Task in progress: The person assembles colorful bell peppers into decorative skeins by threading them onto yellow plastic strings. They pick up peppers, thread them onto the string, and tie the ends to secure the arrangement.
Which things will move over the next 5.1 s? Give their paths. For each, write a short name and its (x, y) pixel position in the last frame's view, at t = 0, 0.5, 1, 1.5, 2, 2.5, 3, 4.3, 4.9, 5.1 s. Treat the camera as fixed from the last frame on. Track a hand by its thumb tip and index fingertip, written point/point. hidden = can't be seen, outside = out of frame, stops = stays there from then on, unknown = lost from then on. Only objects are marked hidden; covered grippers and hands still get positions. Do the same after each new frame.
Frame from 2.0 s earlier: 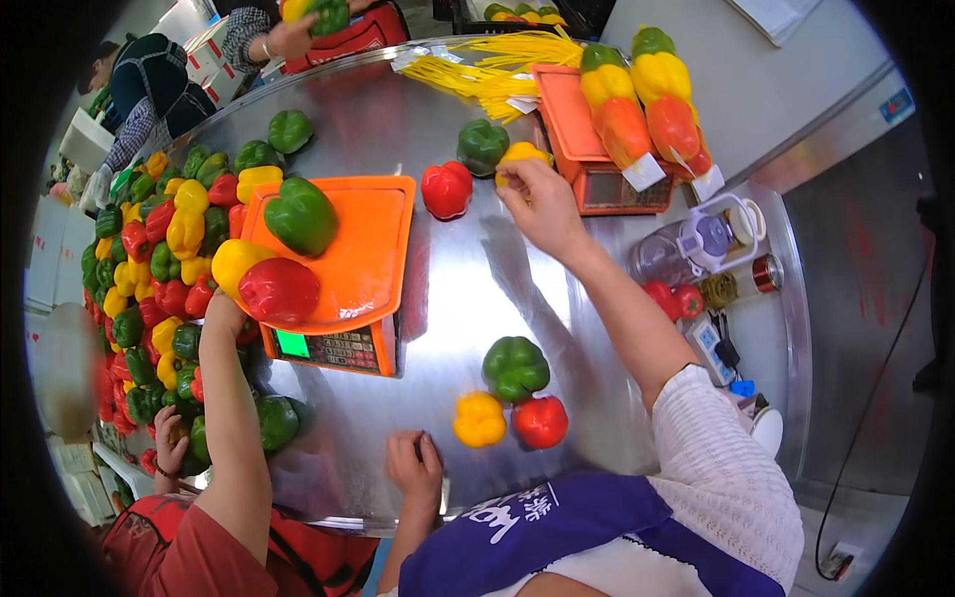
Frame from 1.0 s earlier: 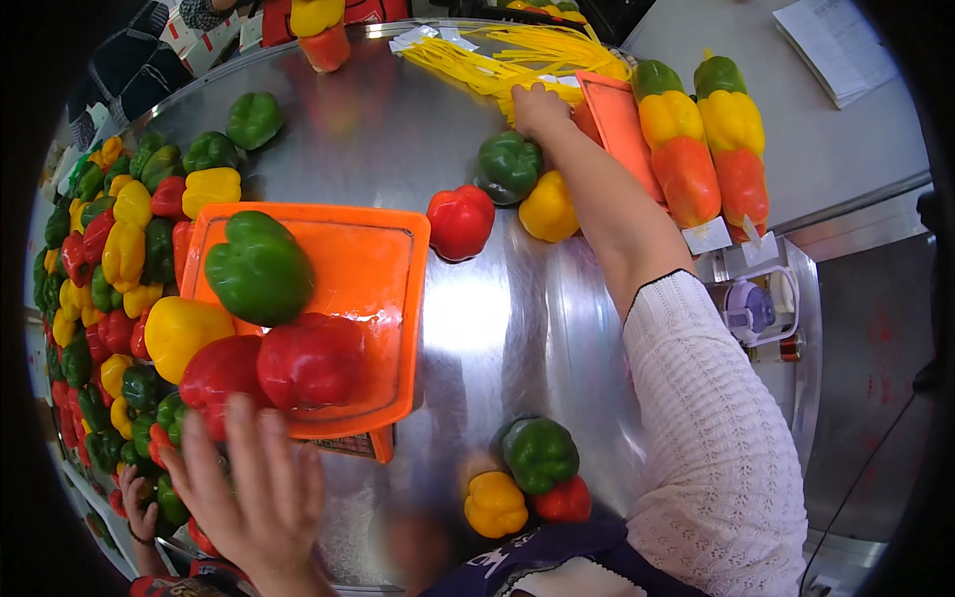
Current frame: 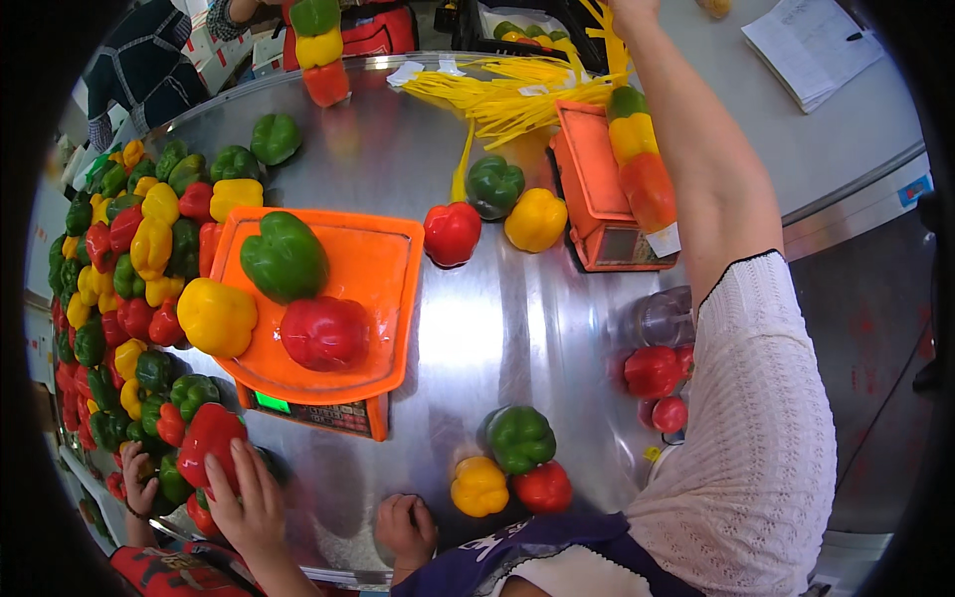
bundle of yellow mesh bags with white labels: (540, 87) (490, 99) (470, 129) (455, 117) (479, 83) (447, 128) (446, 115) (447, 127) (457, 136) (467, 124)
left hand: (417, 504)/(414, 500) (415, 504)/(412, 501) (302, 419)/(296, 394) (388, 484)/(393, 470) (417, 507)/(412, 503) (418, 510)/(413, 505) (418, 511)/(414, 506) (411, 497)/(409, 496) stops
right hand: outside outside (504, 94)/(497, 82) (520, 101)/(521, 97) (534, 26)/(534, 19) (530, 112)/(520, 103) (536, 88)/(533, 84) (494, 137)/(506, 136) (515, 150)/(528, 149) (519, 128)/(525, 126)

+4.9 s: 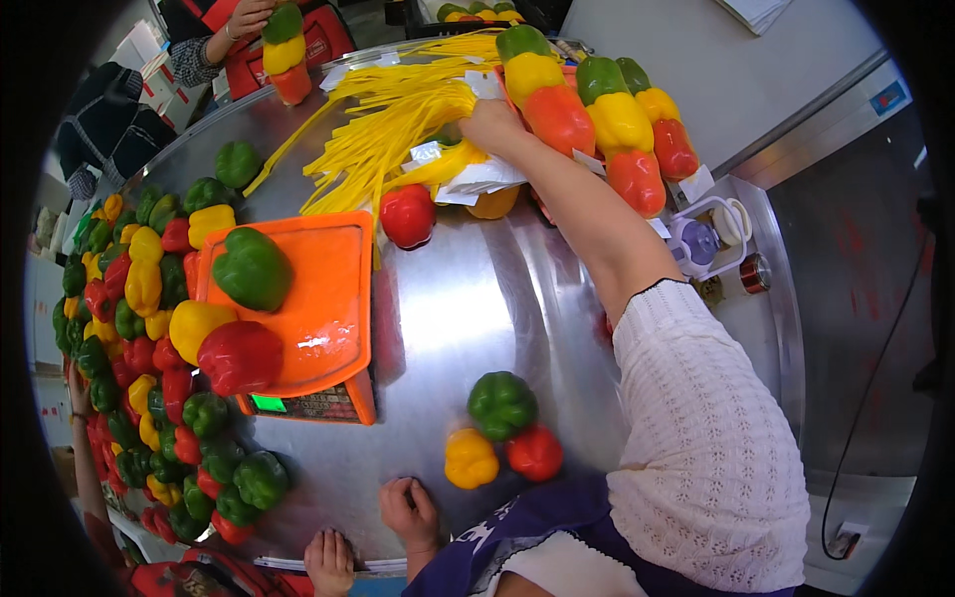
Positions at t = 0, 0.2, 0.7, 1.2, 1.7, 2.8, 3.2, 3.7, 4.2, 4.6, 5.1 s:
bundle of yellow mesh bags with white labels: (410, 122) (416, 109) (479, 83) (502, 546) (418, 541) (445, 540) (419, 558) (404, 547) (404, 554) (351, 544) outside
small bunch of yellow mesh bags: hidden hidden hidden hidden hidden (502, 323) (523, 253) (566, 257) (599, 230) (730, 221) (513, 527)
left hand: (413, 484)/(411, 482) (415, 481)/(412, 479) (412, 466)/(409, 468) (587, 507)/(509, 549) (430, 518)/(419, 497) (454, 564)/(451, 523) (348, 502)/(385, 505) (330, 503)/(341, 471) (393, 499)/(395, 488) (262, 493)/(285, 472) (260, 582)/(307, 560)
right hand: (465, 124)/(479, 121) (462, 103)/(470, 100) (542, 61)/(508, 28) (577, 420)/(523, 427) (634, 423)/(624, 354) (658, 283)/(509, 254) (719, 181)/(668, 143) (741, 176)/(721, 150) (771, 128)/(770, 137) (852, 125)/(843, 164) (513, 416)/(440, 471)

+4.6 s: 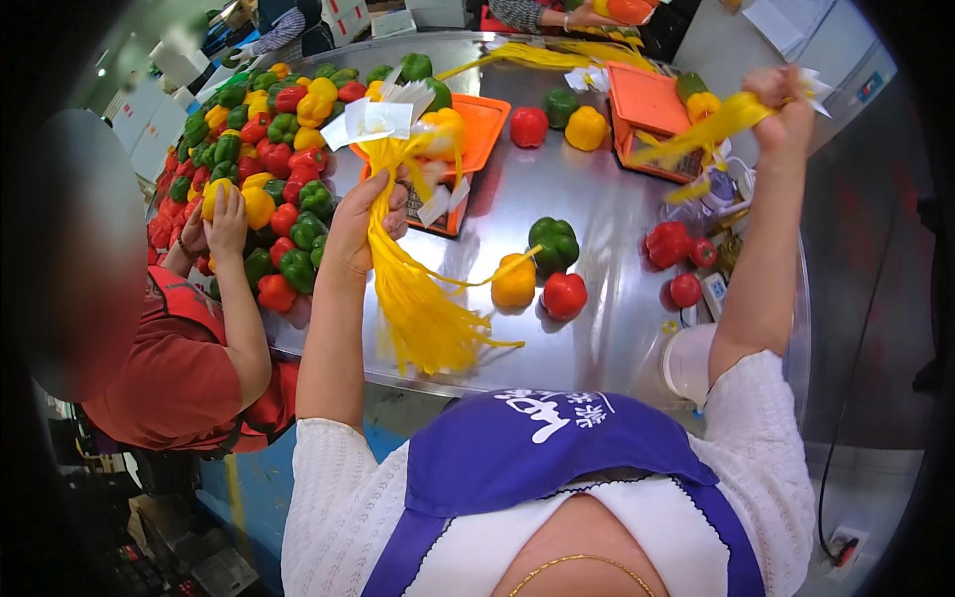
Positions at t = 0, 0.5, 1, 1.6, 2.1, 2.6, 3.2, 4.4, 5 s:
bundle of yellow mesh bags with white labels: (400, 261) (400, 244) (419, 257) (389, 243) (503, 265) (520, 220) (550, 172) (591, 178) (577, 182)
small bunch of yellow mesh bags: (713, 128) (537, 234) (570, 193) (672, 180) (561, 275) (561, 253) (608, 210) (604, 268) (616, 110)
left hand: (381, 171)/(402, 174) (390, 127)/(428, 132) (434, 160)/(466, 173) (364, 148)/(390, 147) (525, 209)/(532, 197) (525, 225)/(530, 219) (500, 259)/(500, 254) (555, 209)/(546, 189) (485, 243)/(485, 235)
right hand: (787, 66)/(786, 92) (560, 121)/(519, 131) (642, 91)/(621, 92) (708, 109)/(697, 123) (524, 188)/(511, 174) (550, 146)/(537, 134) (675, 77)/(657, 78) (645, 184)/(649, 189) outside

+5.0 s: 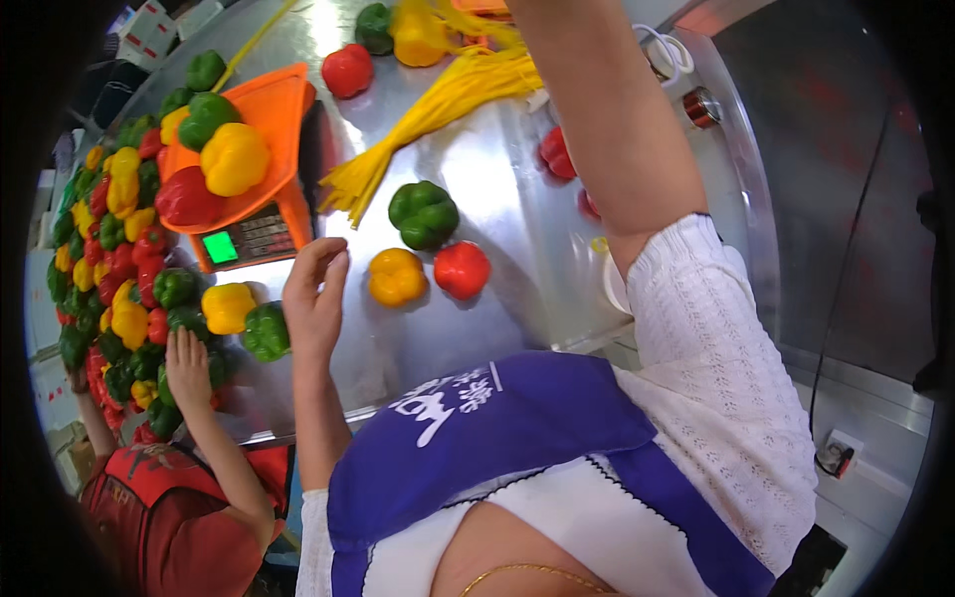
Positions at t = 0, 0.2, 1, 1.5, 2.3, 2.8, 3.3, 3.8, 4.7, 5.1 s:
small bunch of yellow mesh bags: (440, 22) (418, 60) (387, 122) hidden hidden hidden hidden hidden hidden hidden
single yellow mesh bag with white label: hidden hidden hidden (369, 62) (417, 397) (443, 379) (424, 391) (434, 363) (433, 342) (444, 330)
left hand: (343, 257)/(341, 245) (346, 303)/(348, 293) (369, 303)/(366, 294) (357, 306)/(356, 295) (395, 371)/(414, 373) (448, 385)/(451, 375) (404, 386)/(400, 385) (377, 358)/(391, 350) (428, 373)/(424, 345) (412, 366)/(420, 357)

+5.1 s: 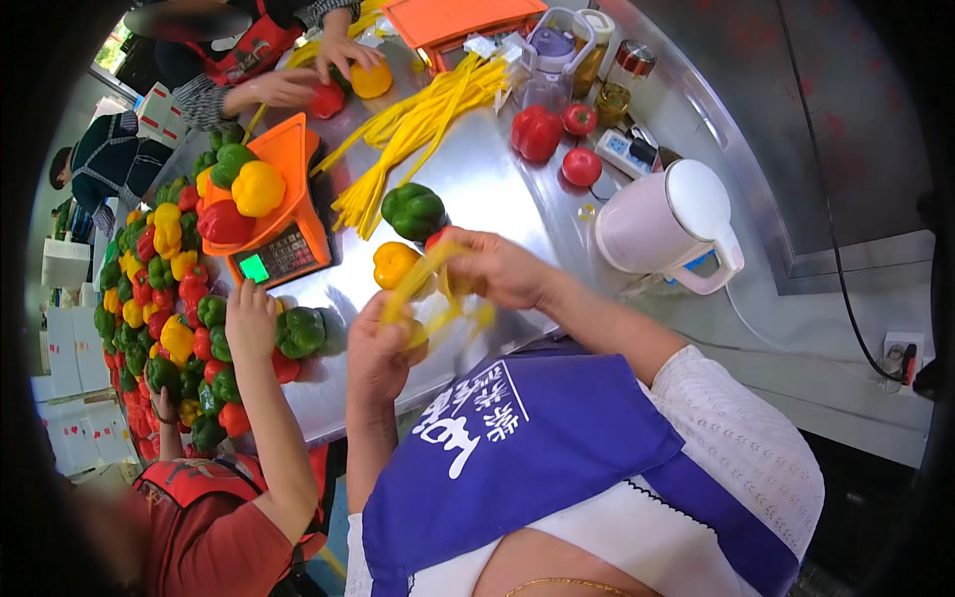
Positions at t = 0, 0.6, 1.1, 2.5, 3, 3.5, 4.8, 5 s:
single yellow mesh bag with white label: (422, 287) (441, 280) (448, 297) (490, 261) (491, 255) (497, 254) (405, 277) (423, 295)
red bell pepper: (439, 239) (439, 239) (439, 239) (439, 239) (483, 249) (493, 250) (400, 270) (419, 288)
yellow bell pepper: (395, 266) (395, 266) (395, 266) (395, 266) (395, 266) (395, 266) (415, 299) (432, 318)
left hand: (394, 316)/(405, 314) (432, 306)/(431, 288) (414, 292)/(414, 273) (449, 249)/(452, 251) (454, 231)/(463, 245) (458, 242)/(464, 254) (376, 263)/(378, 263) (387, 272)/(394, 280)
right hand: (444, 261)/(430, 263) (456, 238)/(438, 241) (462, 283)/(452, 280) (516, 232)/(517, 231) (517, 225)/(524, 230) (512, 227)/(508, 233) (427, 253)/(424, 261) (435, 263)/(439, 276)

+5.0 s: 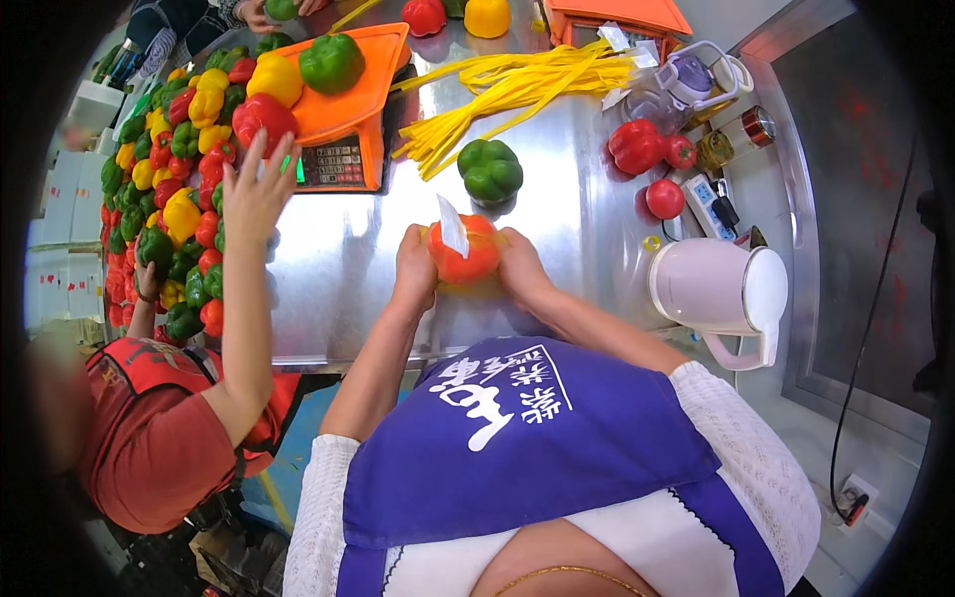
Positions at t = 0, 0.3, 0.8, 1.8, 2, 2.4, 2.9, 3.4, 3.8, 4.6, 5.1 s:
single yellow mesh bag with white label: (464, 257) (479, 145) (473, 146) (456, 165) (443, 190) (389, 192) (426, 184) (437, 202) (430, 246) (450, 271) (466, 275)
red bell pepper: (464, 249) (474, 133) (479, 118) (459, 143) (434, 178) (334, 270) (426, 363) (388, 400) (362, 455) (386, 359) (420, 324)
yellow bell pepper: (466, 284) (483, 173) (479, 164) (476, 182) (468, 193) (393, 185) (432, 242) (431, 248) (419, 285) (439, 280) (457, 287)
green bell pepper: (489, 172) (489, 172) (489, 172) (514, 177) (508, 185) (466, 147) (282, 268) (305, 375) (303, 526) (475, 240) (501, 237)
left hand: (436, 220)/(439, 231) (447, 120)/(454, 124) (451, 120)/(458, 130) (458, 154)/(457, 146) (438, 168)/(443, 157) (366, 173)/(371, 155) (370, 55)/(385, 57) (381, 146)/(358, 144) (468, 134)/(460, 53) (489, 175)/(468, 101) (510, 269)/(488, 212)
right hand: (488, 229)/(486, 242) (506, 134)/(502, 148) (510, 125)/(521, 141) (507, 153)/(503, 159) (505, 158)/(501, 162) (484, 112)/(485, 112) (448, 19)/(444, 33) (513, 60)/(504, 66) (472, 92)/(469, 80) (536, 108)/(520, 138) (558, 167)/(542, 177)

